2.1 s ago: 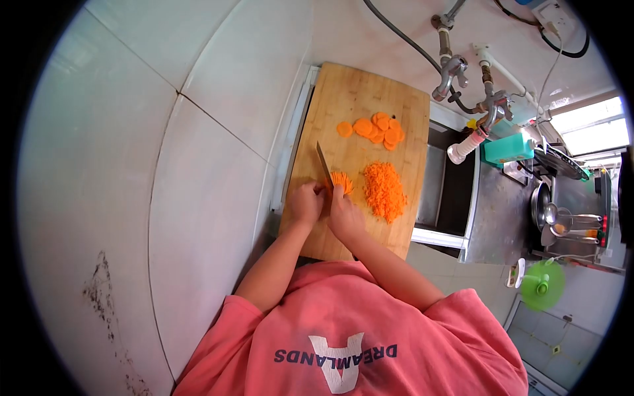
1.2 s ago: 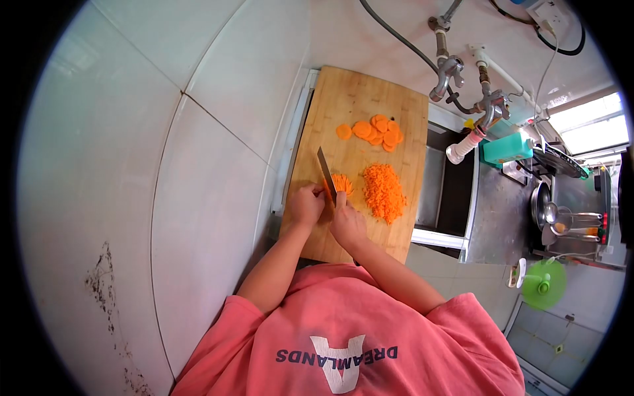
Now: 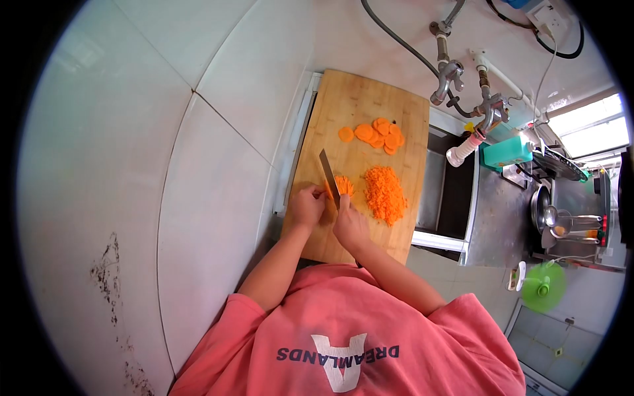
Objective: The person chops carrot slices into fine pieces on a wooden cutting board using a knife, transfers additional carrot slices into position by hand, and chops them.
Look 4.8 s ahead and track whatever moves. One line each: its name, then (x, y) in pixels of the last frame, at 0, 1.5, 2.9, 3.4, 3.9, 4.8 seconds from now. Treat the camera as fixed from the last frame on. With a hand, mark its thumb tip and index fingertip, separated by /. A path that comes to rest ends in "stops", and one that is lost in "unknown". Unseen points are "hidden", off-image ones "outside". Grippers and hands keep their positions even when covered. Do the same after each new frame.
kitchen knife with black handle: (331, 181) (356, 178) (355, 175) (357, 176) (359, 178) (354, 177)
left hand: (325, 192)/(321, 191) (325, 191)/(323, 189) (331, 200)/(341, 183) (335, 197)/(334, 181) (346, 193)/(342, 183) (331, 203)/(334, 181)
right hand: (342, 217)/(344, 203) (360, 214)/(365, 203) (359, 206)/(366, 200) (360, 207)/(367, 201) (362, 213)/(369, 202) (360, 214)/(365, 202)

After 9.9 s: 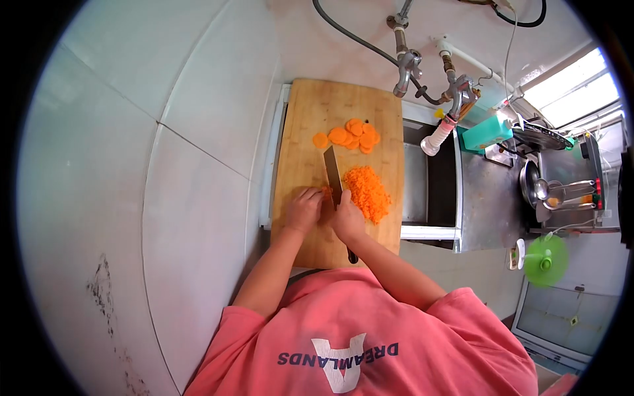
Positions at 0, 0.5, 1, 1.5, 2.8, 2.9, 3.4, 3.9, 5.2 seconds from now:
kitchen knife with black handle: (334, 177) (325, 178) (324, 178) (334, 178) (334, 180) (334, 181) (331, 179) (331, 183) (321, 181)

